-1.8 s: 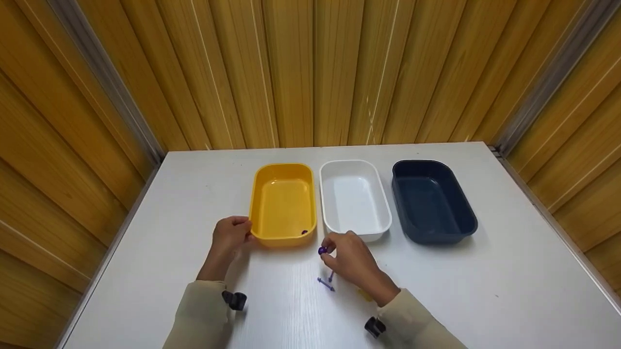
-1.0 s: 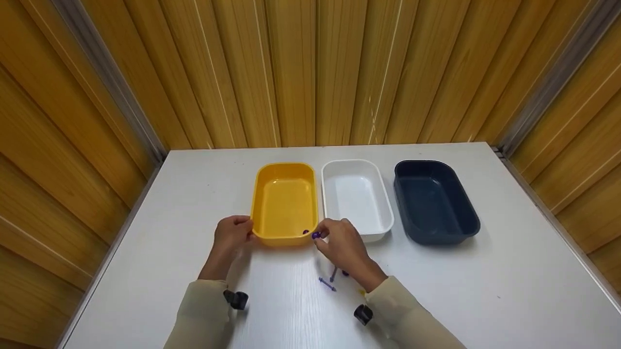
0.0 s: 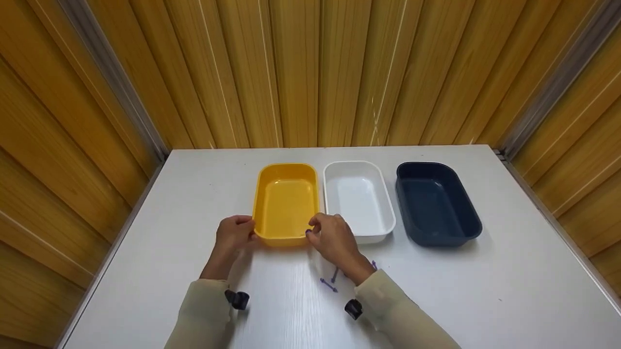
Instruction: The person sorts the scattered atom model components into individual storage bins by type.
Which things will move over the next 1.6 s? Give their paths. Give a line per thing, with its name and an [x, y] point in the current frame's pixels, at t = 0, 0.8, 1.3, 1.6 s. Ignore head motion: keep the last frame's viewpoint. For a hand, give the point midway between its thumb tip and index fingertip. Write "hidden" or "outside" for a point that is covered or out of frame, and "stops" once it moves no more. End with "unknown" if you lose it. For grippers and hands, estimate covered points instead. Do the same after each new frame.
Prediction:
purple ball: [310, 231] [291, 187] stops
right hand: [313, 233] [325, 244] [336, 253] [346, 258]

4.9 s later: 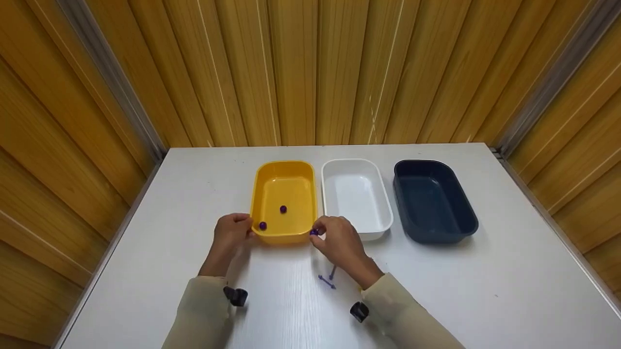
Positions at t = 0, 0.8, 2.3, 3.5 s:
purple ball: [314, 233] [310, 226] [305, 207] [305, 207]
left hand: [257, 222] [257, 223] [253, 218] [301, 215]
right hand: [317, 238] [313, 230] [325, 239] [365, 255]

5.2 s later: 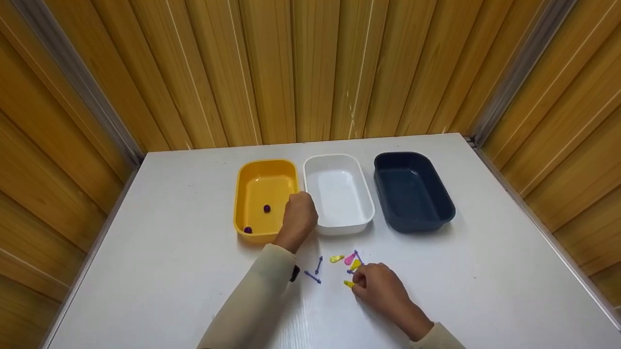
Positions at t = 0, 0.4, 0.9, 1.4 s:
yellow teardrop-shaped piece: [350, 284] [350, 286] [354, 275] [359, 244]
right hand: [359, 290] [360, 291] [362, 281] [368, 249]

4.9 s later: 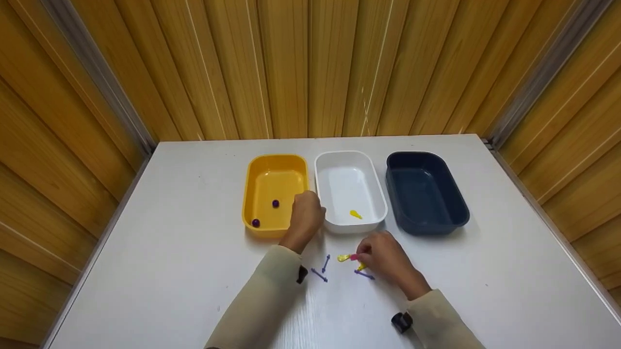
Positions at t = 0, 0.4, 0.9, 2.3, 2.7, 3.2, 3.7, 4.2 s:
pink teardrop-shaped piece: [354, 257] [357, 251] [360, 240] [362, 220] stops
right hand: [364, 261] [366, 256] [368, 247] [379, 218] [379, 223] [369, 236] [357, 253] [353, 257]

